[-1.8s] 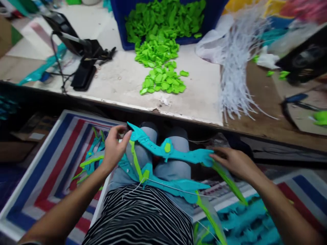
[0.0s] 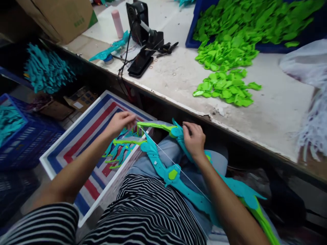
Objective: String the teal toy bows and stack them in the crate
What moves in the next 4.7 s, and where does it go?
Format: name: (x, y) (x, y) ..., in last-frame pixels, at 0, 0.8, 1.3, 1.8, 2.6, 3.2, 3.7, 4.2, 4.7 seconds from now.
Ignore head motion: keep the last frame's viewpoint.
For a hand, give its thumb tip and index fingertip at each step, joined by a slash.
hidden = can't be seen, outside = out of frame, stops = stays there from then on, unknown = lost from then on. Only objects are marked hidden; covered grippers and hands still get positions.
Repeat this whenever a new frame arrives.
teal and green toy bow: (207, 160) (197, 162) stops
teal and green toy bow: (172, 176) (167, 179) (179, 191) (176, 188) (171, 189) (163, 191) (167, 192) (158, 192) (155, 187)
white bowstring: (176, 167) (133, 174) (141, 169) (123, 166) (125, 162) (126, 169) (136, 117) (139, 194) (137, 191)
left hand: (139, 120)/(137, 123) (128, 168)/(124, 173) (138, 171)/(143, 168) (126, 134)/(127, 136) (129, 131)/(128, 128) (127, 133)/(128, 130) (130, 132)/(135, 132) (124, 125)/(124, 125) (131, 125)/(129, 127)
right hand: (181, 127)/(177, 124) (133, 148)/(127, 139) (137, 155)/(135, 144) (138, 155)/(136, 144) (136, 155)/(134, 144) (126, 130)/(127, 131) (157, 102)/(157, 104) (126, 131)/(125, 133) (130, 126)/(124, 123)

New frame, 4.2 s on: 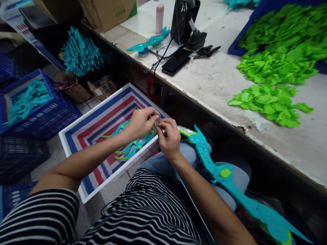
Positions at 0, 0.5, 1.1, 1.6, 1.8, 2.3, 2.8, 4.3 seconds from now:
teal and green toy bow: (224, 174) (224, 174) (224, 174) (227, 175) (226, 175) (215, 173) (209, 181) (132, 140)
teal and green toy bow: (188, 192) (188, 186) (198, 195) (194, 203) (194, 203) (210, 215) (214, 211) (129, 138)
white bowstring: (184, 187) (185, 184) (187, 186) (169, 181) (169, 181) (172, 191) hidden hidden
left hand: (158, 118)/(159, 119) (169, 120)/(164, 122) (168, 126)/(170, 125) (166, 129)/(170, 132) (165, 131)/(169, 133) (171, 181)/(177, 181) (190, 183)/(205, 174) (125, 141)/(126, 138)
right hand: (160, 126)/(157, 127) (166, 121)/(161, 116) (169, 121)/(166, 124) (171, 127)/(168, 130) (172, 128)/(169, 131) (208, 176)/(219, 164) (217, 187)/(210, 180) (164, 117)/(166, 117)

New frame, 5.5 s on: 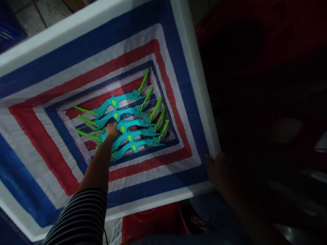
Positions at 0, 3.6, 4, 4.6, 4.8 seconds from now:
teal and green toy bow: (124, 126) (109, 185) hidden hidden hidden

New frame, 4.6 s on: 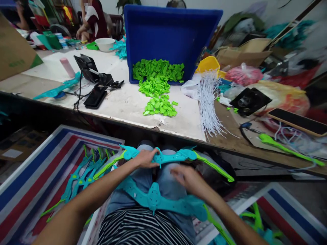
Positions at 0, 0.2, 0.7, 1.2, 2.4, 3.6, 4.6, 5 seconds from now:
teal and green toy bow: (159, 158) (161, 156) (160, 157) (162, 154) (162, 155) (164, 155) (167, 155) (167, 157)
small green plastic cap: hidden hidden (184, 129) (186, 128) (163, 156) (165, 152) hidden hidden
small green plastic cap: hidden hidden hidden hidden hidden (179, 120) (167, 160) (166, 161)
left hand: (158, 165)/(159, 154) (161, 166)/(162, 154) (156, 169)/(156, 161) (161, 159)/(161, 147) (166, 153)/(164, 150) (160, 159)/(165, 152) (173, 156)/(166, 156) (170, 160)/(165, 155)
right hand: (171, 172)/(167, 169) (174, 121)/(173, 117) (185, 125)/(184, 127) (186, 132)/(183, 129) (162, 158)/(162, 147) (174, 121)/(173, 115) (167, 162)/(167, 158) (163, 161)/(167, 151)

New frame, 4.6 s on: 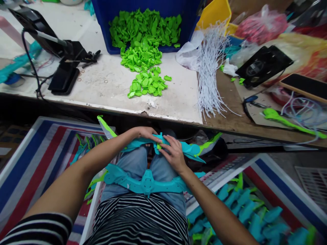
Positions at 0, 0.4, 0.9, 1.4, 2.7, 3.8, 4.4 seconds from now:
teal and green toy bow: (158, 142) (160, 143) (156, 146) (153, 148) stops
teal and green toy bow: (148, 183) (148, 183) (148, 183) (150, 183) (151, 174) (151, 179) (150, 181)
small green plastic cap: hidden hidden hidden (173, 102) (152, 174) hidden hidden
left hand: (164, 144)/(158, 142) (162, 147)/(157, 141) (151, 150)/(161, 145) (152, 184)/(150, 168) (153, 167)/(147, 169) (147, 183)/(157, 175) (149, 184)/(153, 162)
right hand: (159, 149)/(159, 145) (155, 147)/(159, 136) (167, 112)/(163, 109) (174, 102)/(175, 105) (153, 181)/(149, 176) (161, 106)/(161, 103) (176, 100)/(175, 100)

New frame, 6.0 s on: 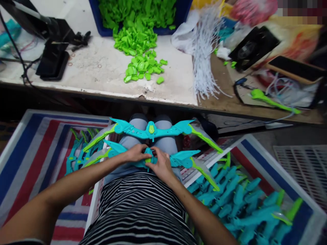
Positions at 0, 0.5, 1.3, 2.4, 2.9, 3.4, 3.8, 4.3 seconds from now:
teal and green toy bow: (149, 157) (144, 156) (146, 158) (146, 158) (146, 158) (141, 157) (144, 159) (148, 159)
pair of white strings: hidden (217, 87) (228, 94) (221, 138) (217, 135) (212, 139) (208, 143) (217, 164)
left hand: (152, 156)/(149, 154) (146, 151)/(144, 148) (145, 136)/(146, 125) (228, 188)/(219, 187) (208, 189)/(208, 193) (201, 188)/(207, 189) (211, 191)/(209, 193) (169, 179)/(160, 184)
right hand: (146, 161)/(148, 149) (220, 92)/(215, 92) (227, 104)/(228, 104) (224, 183)/(216, 181) (226, 188)/(219, 187) (220, 193)/(213, 191) (217, 193)/(212, 191) (220, 188)/(218, 191)

